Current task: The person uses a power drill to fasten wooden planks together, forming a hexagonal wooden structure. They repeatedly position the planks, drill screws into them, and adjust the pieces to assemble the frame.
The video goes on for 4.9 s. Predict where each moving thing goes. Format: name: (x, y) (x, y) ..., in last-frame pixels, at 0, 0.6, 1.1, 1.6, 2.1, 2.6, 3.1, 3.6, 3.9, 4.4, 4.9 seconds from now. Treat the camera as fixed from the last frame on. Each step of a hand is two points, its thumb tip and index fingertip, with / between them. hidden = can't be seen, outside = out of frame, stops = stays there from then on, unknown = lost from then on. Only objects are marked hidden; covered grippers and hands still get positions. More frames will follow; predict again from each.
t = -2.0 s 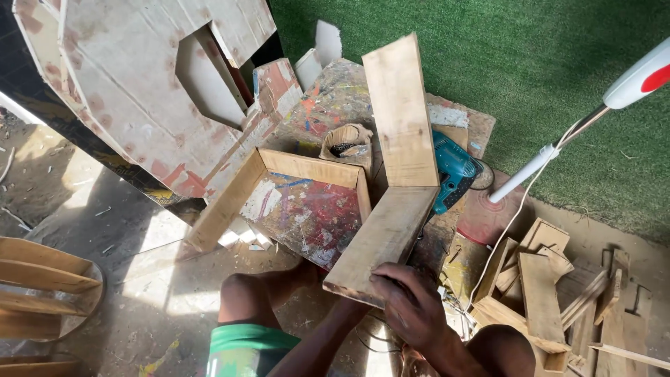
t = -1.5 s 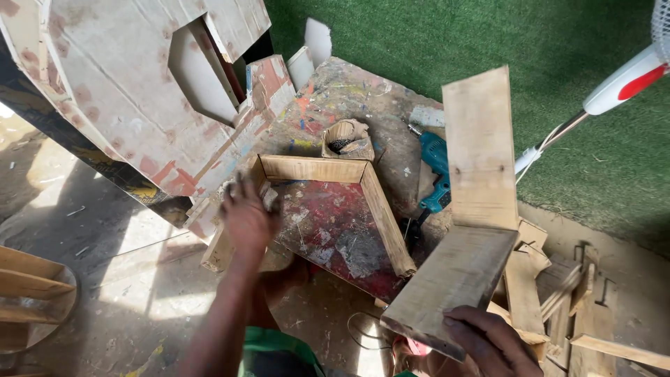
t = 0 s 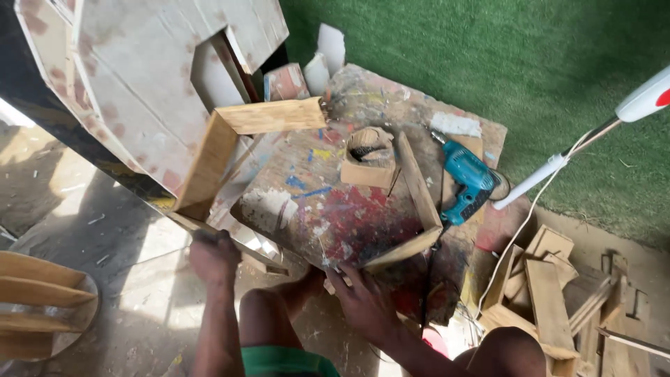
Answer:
three-plank wooden frame section: (206, 165) (285, 118) (293, 113) stops
two-plank wooden frame section: (424, 209) (428, 210) (428, 210) (416, 228) (452, 219) (460, 214) stops
single wooden plank: (464, 152) (464, 152) (464, 152) (464, 152) (464, 152) (483, 176) (479, 156) (362, 198) (285, 274) (309, 238) (327, 236)
teal power drill: (467, 176) (467, 176) (471, 176) (473, 181) (588, 205) (630, 227) (632, 228) (560, 217) (512, 212) (491, 181) (489, 180)
left hand: (220, 236)/(221, 243) (284, 172)/(269, 167) (384, 231)/(376, 220) (388, 272)/(393, 257) (414, 261)/(430, 245) (499, 158)/(485, 151) (508, 156)/(484, 139) (377, 192)/(373, 198) (286, 257)/(294, 261) (301, 222)/(285, 225) (335, 221)/(309, 203)
right hand: (347, 290)/(330, 269) (472, 217)/(483, 207) (464, 199)/(501, 191) (468, 201)/(482, 197) (594, 249)/(567, 223) (619, 269)/(598, 236) (621, 274)/(609, 239) (563, 245)/(535, 223) (522, 235)/(496, 220) (499, 185)/(508, 190) (490, 205)/(519, 206)

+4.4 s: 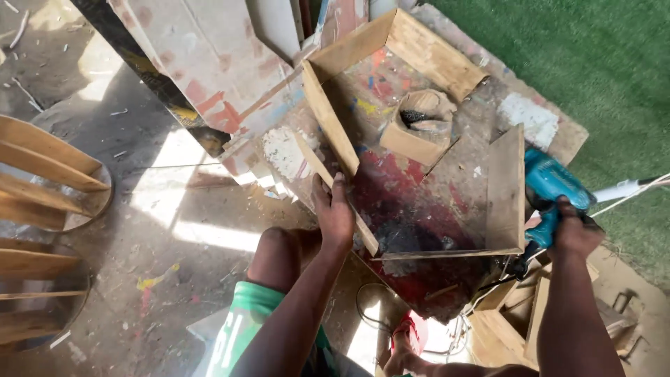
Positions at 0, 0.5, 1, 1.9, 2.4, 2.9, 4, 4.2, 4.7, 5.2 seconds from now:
two-plank wooden frame section: (506, 215) (506, 215) (513, 208) (516, 177) (513, 185) (523, 198) (520, 194) (520, 189) stops
single wooden plank: (335, 194) (357, 198) (332, 197) (307, 176) (339, 209) (357, 214) (368, 217) (368, 215) (377, 218) (374, 217)
left hand: (335, 175)/(314, 173) (376, 186)/(350, 158) (351, 223)/(354, 203) (332, 185)/(336, 178) (338, 192)/(346, 189) (385, 257)/(395, 237) (426, 285)/(429, 264) (428, 287)/(432, 263) (433, 287)/(431, 265) (426, 287)/(428, 270)
right hand: (562, 193)/(569, 201) (544, 212)/(575, 222) (452, 264)/(451, 238) (461, 227)/(462, 217) (464, 250)/(468, 235) (440, 279)/(430, 250) (432, 275)/(434, 256) (432, 278)/(435, 257) (435, 278)/(441, 268) (437, 280)/(441, 264)

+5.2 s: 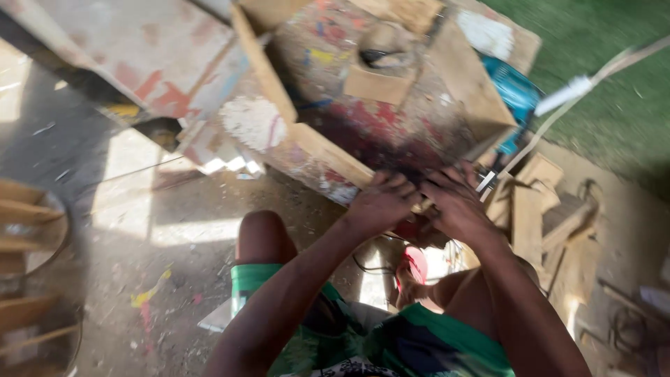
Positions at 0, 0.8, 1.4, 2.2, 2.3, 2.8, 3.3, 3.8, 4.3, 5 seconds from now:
three-plank wooden frame section: (270, 10) (270, 10) (270, 10) outside outside (285, 0) (284, 4) (290, 8) (298, 6) (305, 1)
two-plank wooden frame section: (482, 105) (496, 103) (505, 99) (507, 103) (508, 101) (503, 102) (503, 104) (517, 98) (459, 177) (472, 106)
single wooden plank: (351, 168) (354, 164) (366, 156) (351, 168) (347, 167) (354, 177) (349, 180) (343, 181) (351, 189) (335, 167)
left hand: (415, 220)/(413, 203) (408, 204)/(412, 192) (395, 206)/(427, 165) (299, 123)/(277, 111) (297, 127)/(273, 114) (292, 135)/(274, 125) (284, 138)/(270, 134) (283, 141)/(262, 130) (290, 149)/(269, 122) (301, 126)/(264, 97)
right hand: (424, 211)/(424, 195) (425, 212)/(421, 186) (410, 203)/(420, 195) (410, 199)/(421, 198) (410, 199)/(421, 196) (410, 201)/(418, 196) (409, 201)/(411, 191) (426, 178)/(432, 150) (426, 44)/(435, 11) (436, 11)/outside

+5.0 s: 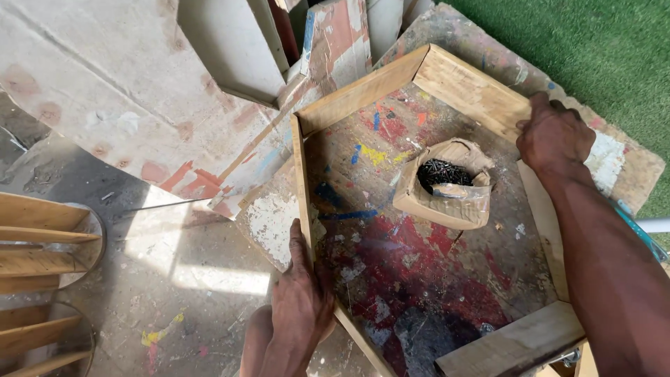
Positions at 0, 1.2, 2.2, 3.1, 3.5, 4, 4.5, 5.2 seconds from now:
three-plank wooden frame section: (361, 92) (370, 90) (378, 101) (383, 148) (394, 161) (402, 174) (391, 156) (393, 174)
two-plank wooden frame section: (553, 257) (544, 241) (551, 249) (604, 314) (609, 317) (612, 315) (608, 316) (614, 322)
single wooden plank: (358, 337) (354, 336) (365, 340) (356, 326) (356, 318) (358, 326) (353, 313) (357, 327)
left hand: (327, 268)/(291, 223) (327, 270)/(296, 225) (326, 268)/(300, 230) (340, 257)/(309, 232) (335, 265)/(303, 214) (336, 277)/(300, 225) (333, 264)/(300, 215) (338, 271)/(310, 217)
right hand: (523, 128)/(533, 111) (537, 116)/(547, 95) (509, 146)/(546, 80) (389, 369)/(385, 327) (402, 370)/(389, 325) (404, 364)/(388, 327) (403, 361)/(392, 334) (401, 363)/(395, 337)

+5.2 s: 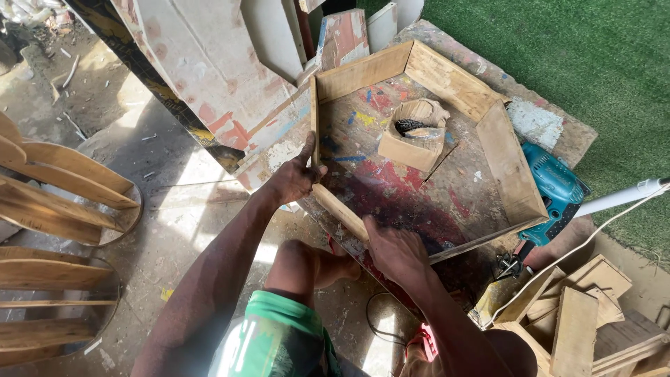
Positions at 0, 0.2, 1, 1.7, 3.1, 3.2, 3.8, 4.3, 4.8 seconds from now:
single wooden plank: (342, 213) (343, 213) (363, 232) (366, 237) (366, 235) (367, 235) (367, 235) (360, 233) (358, 234)
left hand: (330, 165)/(313, 133) (327, 168)/(317, 136) (348, 212)/(335, 198) (334, 211)/(341, 187) (332, 206)/(328, 187) (330, 207)/(328, 187) (329, 208)/(328, 184) (325, 205)/(326, 180) (318, 210)/(321, 184)
right hand: (373, 241)/(370, 225) (374, 242)/(370, 223) (379, 238)/(383, 220) (421, 283)/(428, 271) (414, 276)/(422, 269) (413, 274)/(421, 268) (426, 275)/(419, 267) (409, 272)/(413, 265) (402, 272)/(411, 264)

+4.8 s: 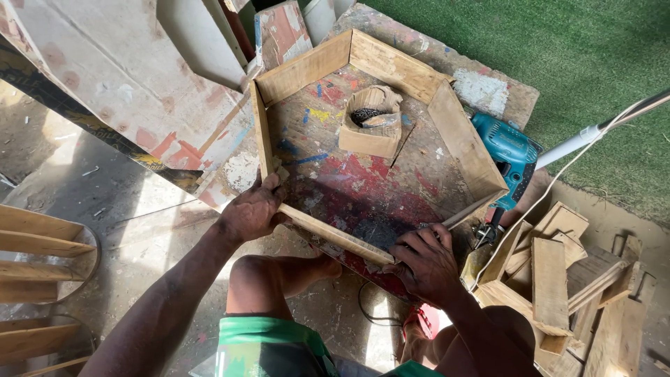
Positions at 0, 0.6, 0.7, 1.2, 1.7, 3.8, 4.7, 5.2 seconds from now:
two-plank wooden frame section: (477, 165) (481, 167) (479, 166) (480, 163) (489, 159) (489, 160) (483, 162) (445, 120)
left hand: (290, 217)/(288, 190) (272, 211)/(280, 191) (264, 206)/(276, 188) (258, 181)/(258, 181) (268, 196)/(286, 182) (270, 202)/(286, 189) (271, 205)/(288, 192) (269, 208)/(288, 194)
right hand: (385, 265)/(393, 255) (396, 261)/(393, 258) (397, 261)/(393, 256) (385, 265)/(391, 253) (385, 269)/(392, 256) (389, 265)/(393, 253) (382, 273)/(389, 251) (437, 138)/(453, 108)

